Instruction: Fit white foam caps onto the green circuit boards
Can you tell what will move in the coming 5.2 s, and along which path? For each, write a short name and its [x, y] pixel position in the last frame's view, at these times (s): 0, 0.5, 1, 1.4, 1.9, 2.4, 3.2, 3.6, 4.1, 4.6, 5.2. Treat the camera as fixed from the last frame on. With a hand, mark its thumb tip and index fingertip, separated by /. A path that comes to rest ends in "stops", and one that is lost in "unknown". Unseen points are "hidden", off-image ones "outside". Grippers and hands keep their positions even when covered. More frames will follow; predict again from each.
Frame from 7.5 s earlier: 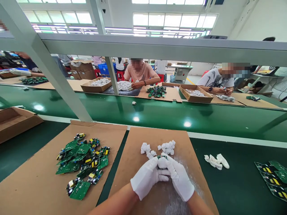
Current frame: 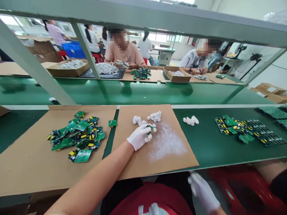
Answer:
green circuit board: [151, 128] [152, 125] [146, 125] [148, 126] [148, 124] [145, 123] [147, 126] [147, 124] stops
left hand: [152, 128]/[153, 127] [151, 120]/[154, 121] [146, 119]/[148, 121] [147, 122]/[148, 122] [147, 124]/[147, 121] [149, 123]/[148, 122] [151, 127]/[150, 122] [149, 122]/[150, 122] [151, 122]/[152, 123] [150, 120]/[153, 124] [148, 121]/[153, 125]

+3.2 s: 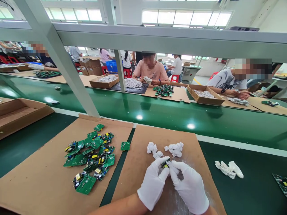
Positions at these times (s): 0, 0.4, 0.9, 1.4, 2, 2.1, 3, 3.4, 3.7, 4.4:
green circuit board: [165, 165] [165, 162] [163, 163] [168, 165] [168, 164] [170, 164] [175, 173] [172, 174] [173, 172] [172, 166]
white foam cap: hidden hidden [170, 175] [171, 174] [172, 172] [172, 173] [175, 168] [173, 165] [175, 169] [171, 172]
left hand: [169, 168]/[169, 159] [168, 161]/[170, 158] [173, 165]/[173, 164] [172, 164]/[174, 168] [168, 162]/[173, 168] [167, 161]/[173, 165] [169, 163]/[174, 168] [169, 167]/[172, 167] [171, 167]/[174, 168] [171, 162]/[173, 168]
right hand: [173, 168]/[171, 163] [172, 167]/[171, 154] [167, 171]/[164, 161] unknown

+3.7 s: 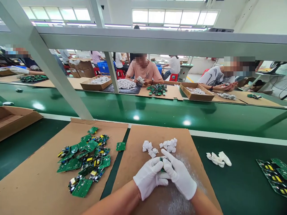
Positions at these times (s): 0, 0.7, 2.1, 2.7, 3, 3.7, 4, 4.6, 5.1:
green circuit board: [163, 164] [161, 159] [166, 159] [151, 119] [148, 117] [108, 117] stops
green circuit board: [121, 146] [121, 146] [121, 146] hidden hidden [121, 150] [133, 140] [157, 157] [158, 156]
white foam cap: [165, 162] [160, 164] [165, 163] [152, 121] [150, 119] [108, 116] stops
left hand: [165, 162]/[168, 162] [164, 157]/[167, 163] [163, 156]/[165, 161] [153, 120]/[150, 117] [150, 117]/[148, 115] [121, 155]/[126, 145] [137, 145]/[138, 133] [153, 151]/[162, 152] [153, 150]/[162, 151]
right hand: [165, 163]/[162, 149] [164, 160]/[159, 153] [167, 163]/[165, 148] [178, 150]/[175, 141] [177, 151]/[178, 150] [170, 159]/[171, 158] [192, 144]/[186, 144] unknown

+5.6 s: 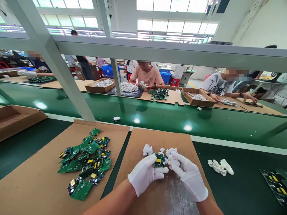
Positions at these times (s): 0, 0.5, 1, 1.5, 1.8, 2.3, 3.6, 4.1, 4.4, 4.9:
green circuit board: [160, 160] [161, 161] [162, 162] [161, 160] [161, 163] [161, 163] [162, 163] [165, 166] [165, 170] [165, 171]
left hand: [158, 155]/[163, 156] [159, 157]/[162, 158] [160, 160]/[164, 158] [163, 161]/[167, 158] [165, 166]/[165, 155] [165, 167]/[165, 155] [165, 164]/[170, 165] [164, 163]/[169, 162] [166, 165]/[171, 166] [165, 167]/[167, 171]
right hand: [173, 164]/[170, 155] [173, 164]/[171, 158] [176, 162]/[171, 160] [169, 166]/[168, 161] [167, 168]/[166, 164] [168, 167]/[166, 162] [165, 171]/[163, 168] [164, 169]/[162, 156] [170, 165]/[164, 155] [167, 170]/[163, 156]

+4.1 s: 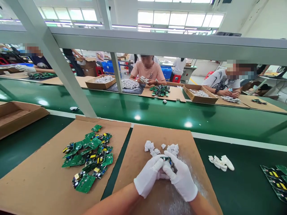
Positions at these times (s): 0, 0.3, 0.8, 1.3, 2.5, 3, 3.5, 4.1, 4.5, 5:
green circuit board: [167, 161] [166, 164] [166, 166] [166, 164] [169, 161] [166, 158] [167, 157] [168, 159] [167, 157] [158, 135]
white foam cap: [167, 165] [169, 165] [169, 166] [170, 165] [169, 165] [166, 164] [167, 163] [168, 164] [168, 162] [157, 136]
left hand: [165, 158]/[170, 157] [167, 160]/[173, 161] [166, 162]/[168, 166] [168, 161]/[173, 161] [166, 159]/[172, 163] [170, 161]/[171, 165] [166, 155]/[173, 160] [168, 159]/[173, 161] [168, 160]/[170, 161] [157, 133]/[155, 127]
right hand: [165, 164]/[163, 152] [171, 160]/[165, 150] [168, 165]/[164, 152] [170, 160]/[167, 147] [165, 162]/[162, 152] [170, 157]/[161, 153] [171, 157]/[162, 154] [166, 162]/[161, 159] [166, 165]/[163, 150] [167, 166]/[161, 156]

